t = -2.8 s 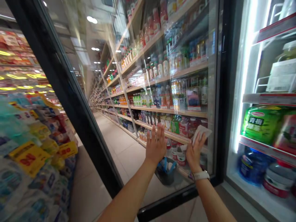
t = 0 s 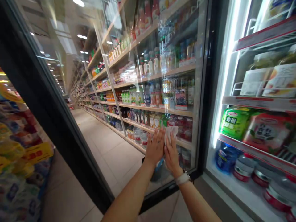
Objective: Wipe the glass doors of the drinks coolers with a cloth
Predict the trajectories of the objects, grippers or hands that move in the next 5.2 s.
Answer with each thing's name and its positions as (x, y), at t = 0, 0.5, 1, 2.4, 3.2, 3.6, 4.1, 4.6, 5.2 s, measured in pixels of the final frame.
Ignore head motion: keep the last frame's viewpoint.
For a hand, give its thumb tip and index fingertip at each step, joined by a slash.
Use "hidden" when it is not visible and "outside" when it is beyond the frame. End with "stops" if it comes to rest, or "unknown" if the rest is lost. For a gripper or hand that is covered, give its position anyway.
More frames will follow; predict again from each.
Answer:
white cloth: (171, 134) (188, 134) (193, 135) (197, 133) (178, 127) (162, 127) (148, 137) (169, 130) (184, 129)
right hand: (166, 147)/(168, 136) (179, 144)/(184, 134) (187, 144)/(190, 133) (191, 141)/(194, 131) (170, 138)/(174, 127) (162, 141)/(159, 129) (145, 152)/(143, 142) (164, 143)/(165, 131) (178, 140)/(181, 129)

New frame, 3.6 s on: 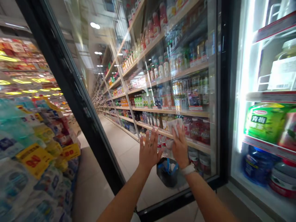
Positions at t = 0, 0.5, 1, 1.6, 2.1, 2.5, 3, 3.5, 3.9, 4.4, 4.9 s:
white cloth: (175, 126) (162, 136) (184, 129) (200, 129) (170, 138) (211, 130) (185, 131) (202, 131) (170, 142) (185, 134) (197, 130)
right hand: (177, 140)/(173, 128) (160, 151)/(158, 141) (179, 143)/(179, 130) (193, 140)/(196, 128) (174, 151)/(169, 142) (204, 140)/(210, 128) (189, 143)/(183, 134) (200, 144)/(203, 131) (175, 151)/(167, 145) (182, 148)/(183, 136) (193, 143)/(196, 130)

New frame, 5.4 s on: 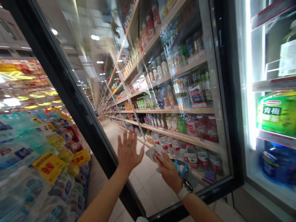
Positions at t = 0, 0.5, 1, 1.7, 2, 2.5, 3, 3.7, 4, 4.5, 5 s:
white cloth: (154, 154) (147, 115) (151, 151) (140, 139) (130, 126) (137, 129) (126, 79) (143, 131) (145, 119) (165, 145) (203, 130)
left hand: (144, 144)/(137, 131) (142, 141)/(131, 128) (142, 143)/(130, 129) (139, 150)/(122, 137) (141, 149)/(126, 135) (135, 144)/(119, 131) (126, 133)/(111, 121) (126, 132)/(110, 121) (126, 133)/(109, 121) (156, 140)/(148, 127) (156, 139)/(148, 127)
right hand: (163, 164)/(153, 157) (160, 126)/(144, 118) (158, 159)/(145, 160) (143, 149)/(134, 149) (140, 134)/(131, 135) (145, 139)/(132, 139) (145, 93)/(121, 82) (156, 134)/(142, 134) (157, 129)/(142, 122) (173, 157)/(160, 148) (196, 140)/(203, 130)

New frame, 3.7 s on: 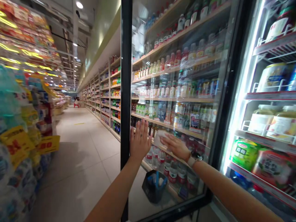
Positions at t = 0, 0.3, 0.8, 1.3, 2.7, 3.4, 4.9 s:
white cloth: (160, 138) (167, 130) (172, 156) (200, 151) (198, 149) (193, 148) (178, 152)
left hand: (151, 135)/(147, 123) (152, 136)/(147, 123) (170, 149)/(169, 137) (169, 148)/(170, 137) (169, 148)/(171, 137) (169, 148)/(171, 137) (172, 161)/(175, 150)
right hand: (170, 144)/(160, 140) (172, 140)/(168, 131) (174, 167)/(169, 156) (194, 158)/(201, 151) (190, 157)/(197, 148) (186, 159)/(191, 149) (178, 162)/(177, 154)

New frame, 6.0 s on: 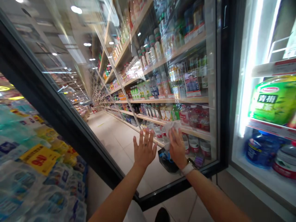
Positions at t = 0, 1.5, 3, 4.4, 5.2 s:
white cloth: (172, 129) (169, 133) (171, 130) (194, 125) (177, 130)
right hand: (173, 142)/(169, 132) (172, 145)/(165, 137) (173, 142)/(167, 133) (189, 139)/(189, 126) (176, 143)/(173, 132)

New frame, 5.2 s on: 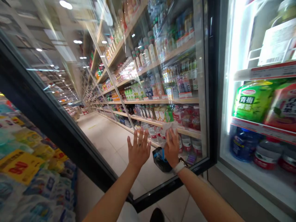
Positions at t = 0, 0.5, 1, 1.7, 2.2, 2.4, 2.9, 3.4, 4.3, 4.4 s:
white cloth: (170, 129) (186, 121) (157, 133) (155, 133) (176, 124) (156, 134) (189, 120) (183, 121) (185, 118) (183, 122)
left hand: (149, 142)/(147, 131) (150, 142)/(147, 131) (149, 142)/(147, 131) (150, 142)/(147, 132) (149, 142)/(147, 131) (149, 143)/(146, 132) (149, 142)/(147, 131) (149, 142)/(147, 132) (131, 147)/(125, 135) (132, 148)/(124, 135)
right hand: (169, 142)/(166, 132) (184, 134)/(183, 122) (162, 144)/(156, 136) (159, 145)/(151, 138) (175, 138)/(175, 125) (157, 145)/(151, 138) (184, 133)/(187, 120) (181, 133)/(182, 121) (177, 132)/(183, 117) (174, 134)/(181, 120)

